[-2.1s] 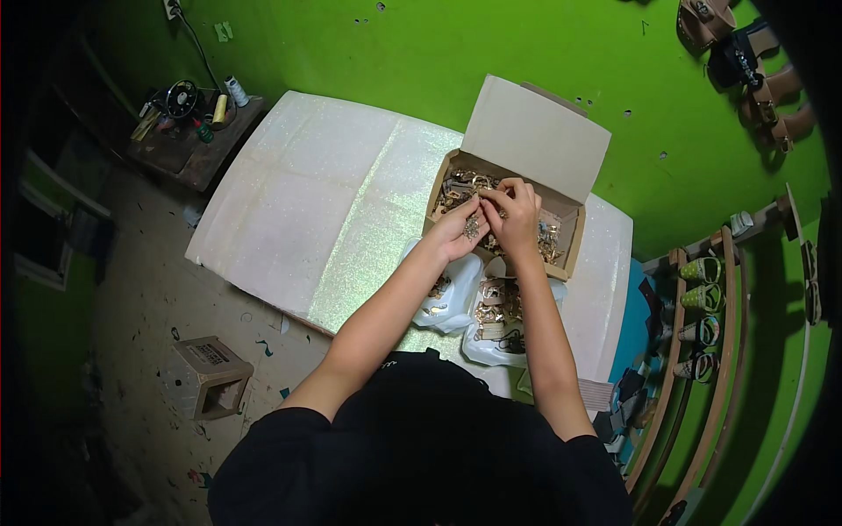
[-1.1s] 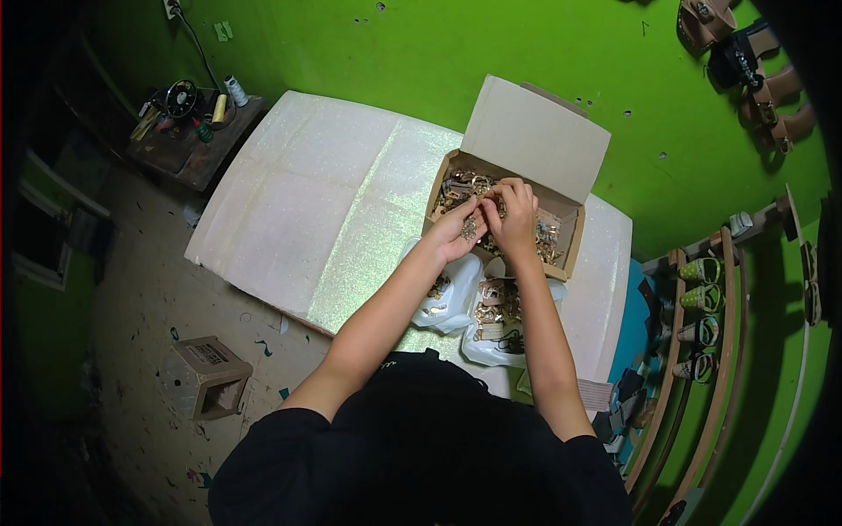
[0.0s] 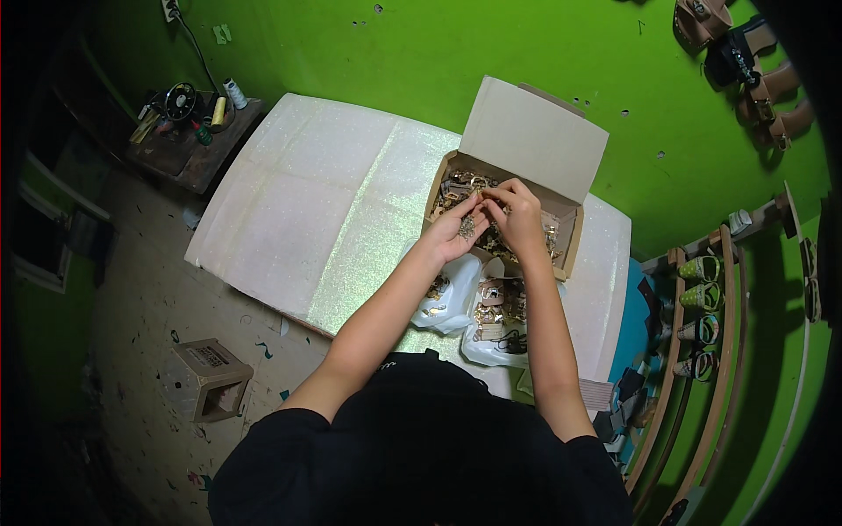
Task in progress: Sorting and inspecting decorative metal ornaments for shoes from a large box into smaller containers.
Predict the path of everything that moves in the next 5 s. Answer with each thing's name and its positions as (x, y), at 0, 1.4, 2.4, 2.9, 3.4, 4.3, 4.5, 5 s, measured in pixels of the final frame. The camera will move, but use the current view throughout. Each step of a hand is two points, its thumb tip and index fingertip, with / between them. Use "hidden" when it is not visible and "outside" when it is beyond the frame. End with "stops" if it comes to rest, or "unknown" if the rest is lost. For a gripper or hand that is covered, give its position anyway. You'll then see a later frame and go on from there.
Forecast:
handful of small metal ornaments: (466, 229) (459, 223) (449, 219) (459, 228) (466, 232) stops
left hand: (472, 197)/(480, 198) (460, 192)/(482, 189) (450, 191)/(470, 184) (462, 199)/(481, 196) (474, 202)/(482, 203) stops
right hand: (491, 200)/(491, 190) (495, 212)/(496, 204) (471, 260)/(472, 255) (496, 218)/(495, 213) (485, 207)/(491, 197) stops

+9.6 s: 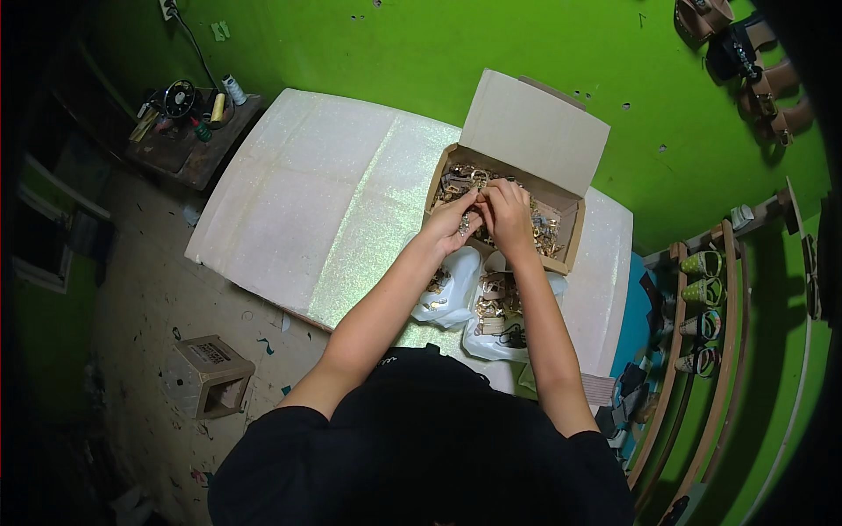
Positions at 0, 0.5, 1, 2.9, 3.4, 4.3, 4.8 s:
handful of small metal ornaments: (463, 225) (465, 225) (462, 223) (457, 217) (456, 219) (455, 215) (446, 210)
left hand: (473, 189)/(479, 193) (470, 189)/(479, 194) (467, 187)/(476, 193) (459, 183)/(467, 191) (460, 185)/(474, 188) (449, 186)/(479, 182) (440, 185)/(463, 178)
right hand: (481, 202)/(486, 196) (484, 201)/(485, 194) (486, 204)/(488, 200) (489, 205)/(491, 198) (486, 219)/(490, 217) (466, 223)/(469, 217) (484, 213)/(485, 210)

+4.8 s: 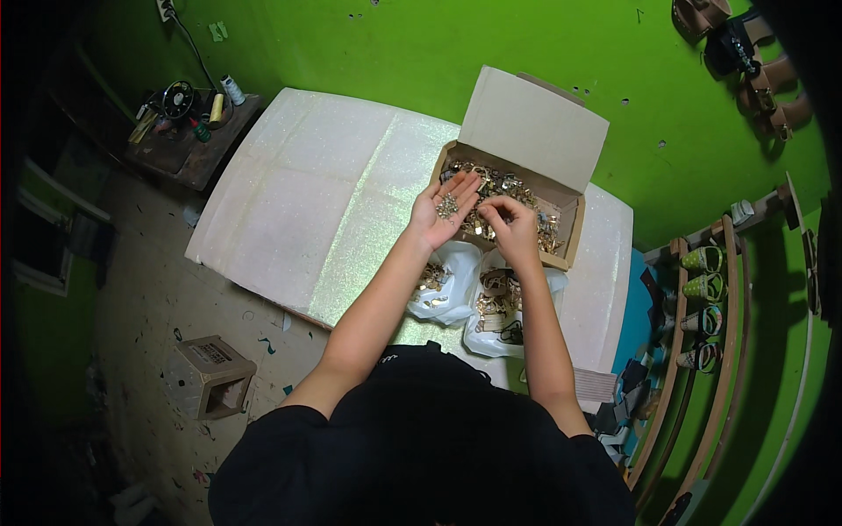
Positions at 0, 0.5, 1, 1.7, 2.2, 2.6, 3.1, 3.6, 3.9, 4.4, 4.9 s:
left hand: (440, 182)/(463, 174) (443, 182)/(467, 173) (452, 185)/(484, 177) (452, 185)/(480, 178) (437, 183)/(463, 172) (428, 180)/(452, 168) (430, 180)/(454, 168) (451, 183)/(481, 178) (452, 185)/(482, 179) (451, 186)/(478, 179) (435, 190)/(462, 179)
right hand: (484, 209)/(485, 207) (490, 215)/(488, 211) (463, 218)/(466, 208) (473, 206)/(475, 202) (473, 223)/(476, 214) (468, 249)/(468, 241) (467, 249)/(467, 241) (467, 223)/(464, 208) (466, 219)/(470, 212) (478, 206)/(481, 208) (477, 227)/(475, 218)

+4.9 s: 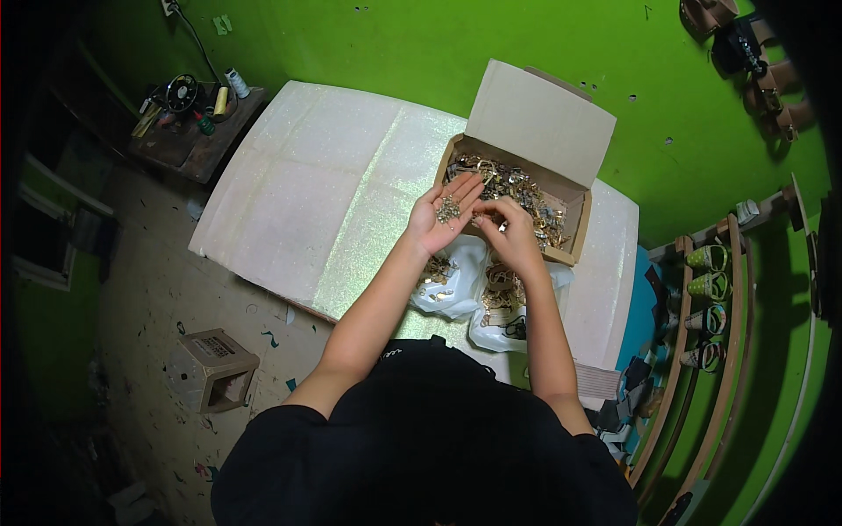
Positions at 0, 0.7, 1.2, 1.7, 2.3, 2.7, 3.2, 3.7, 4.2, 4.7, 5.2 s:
left hand: (441, 183)/(468, 172) (456, 187)/(483, 183) (449, 184)/(477, 176) (451, 187)/(477, 176) (455, 190)/(483, 184) (445, 186)/(472, 178) (452, 191)/(482, 183) stops
right hand: (483, 220)/(481, 212) (478, 201)/(482, 197) (485, 223)/(479, 221) (480, 219)/(478, 215) (468, 217)/(467, 210) (469, 236)/(466, 224) (458, 224)/(459, 214) (459, 226)/(457, 211) (462, 219)/(463, 207) (483, 206)/(474, 208) (475, 241)/(464, 245)

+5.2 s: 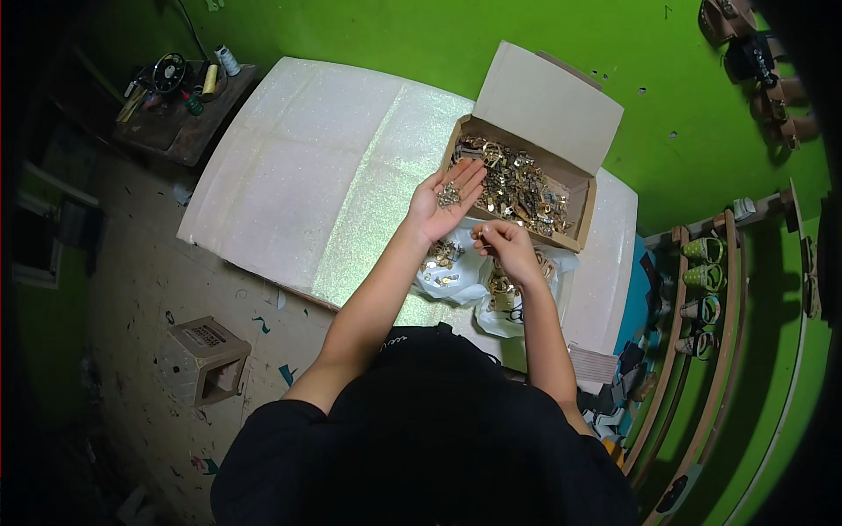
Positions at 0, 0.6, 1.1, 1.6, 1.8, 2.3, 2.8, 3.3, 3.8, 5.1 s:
right hand: (485, 225)/(473, 229) (497, 212)/(489, 204) (468, 212)/(468, 199) (471, 204)/(472, 197) (478, 202)/(475, 199) (479, 225)/(472, 224) (479, 233)/(464, 231) (477, 210)/(471, 194) (472, 209)/(476, 199) (479, 229)/(472, 224)

